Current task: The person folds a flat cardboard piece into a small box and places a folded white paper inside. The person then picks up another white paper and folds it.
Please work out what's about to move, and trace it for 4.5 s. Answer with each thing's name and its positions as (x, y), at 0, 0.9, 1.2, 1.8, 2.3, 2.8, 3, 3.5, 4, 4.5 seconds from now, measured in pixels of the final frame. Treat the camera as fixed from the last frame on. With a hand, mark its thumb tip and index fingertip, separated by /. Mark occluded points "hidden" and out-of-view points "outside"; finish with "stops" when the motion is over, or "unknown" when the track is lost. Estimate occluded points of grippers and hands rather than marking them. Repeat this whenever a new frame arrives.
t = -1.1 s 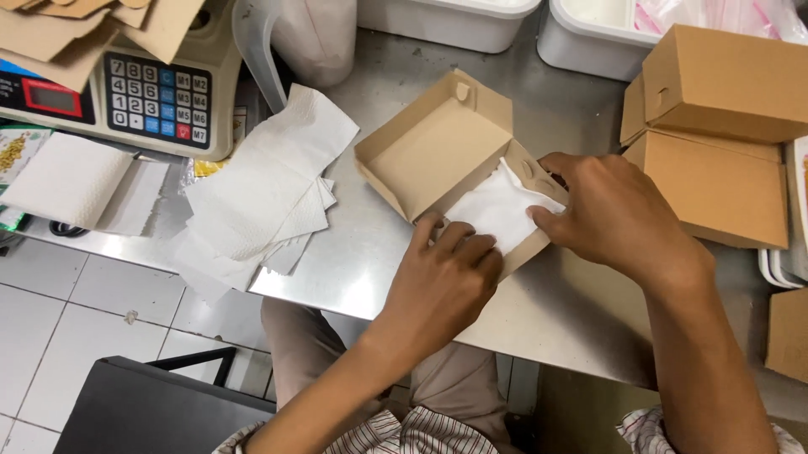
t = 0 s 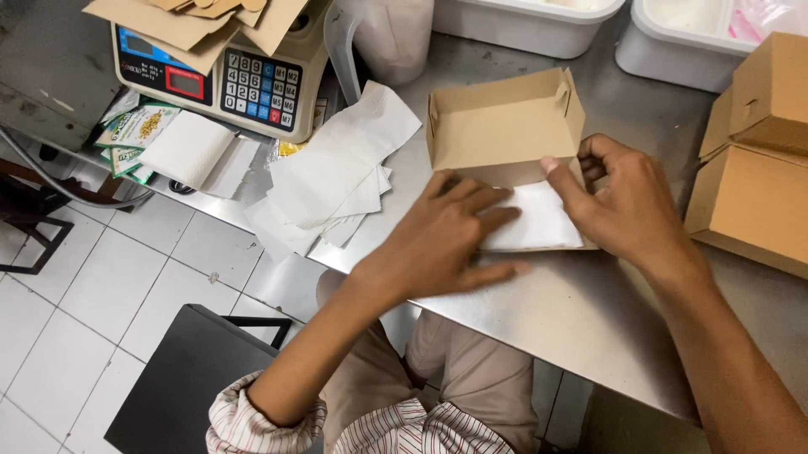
small brown cardboard box: (508, 161) (536, 113) (536, 113) (536, 113) (536, 113) (536, 113) (536, 113) (536, 113) (529, 109) (513, 211)
folded white paper liner: (537, 218) (468, 142) (468, 142) (468, 142) (468, 142) (468, 142) (468, 142) (468, 142) (494, 142) (460, 265)
white textured paper sheet: (321, 179) (321, 179) (321, 179) (294, 195) (276, 192) (250, 191) (300, 150) (509, 187) (619, 146) (557, 239)
left hand: (526, 273)/(515, 215) (258, 267)/(222, 232) (250, 256)/(230, 244) (214, 241)/(209, 237) (123, 164)/(132, 158) (128, 168)/(144, 165) (178, 175)/(212, 177) (387, 137)/(408, 155) (467, 192)/(475, 151) (424, 253)/(428, 193)

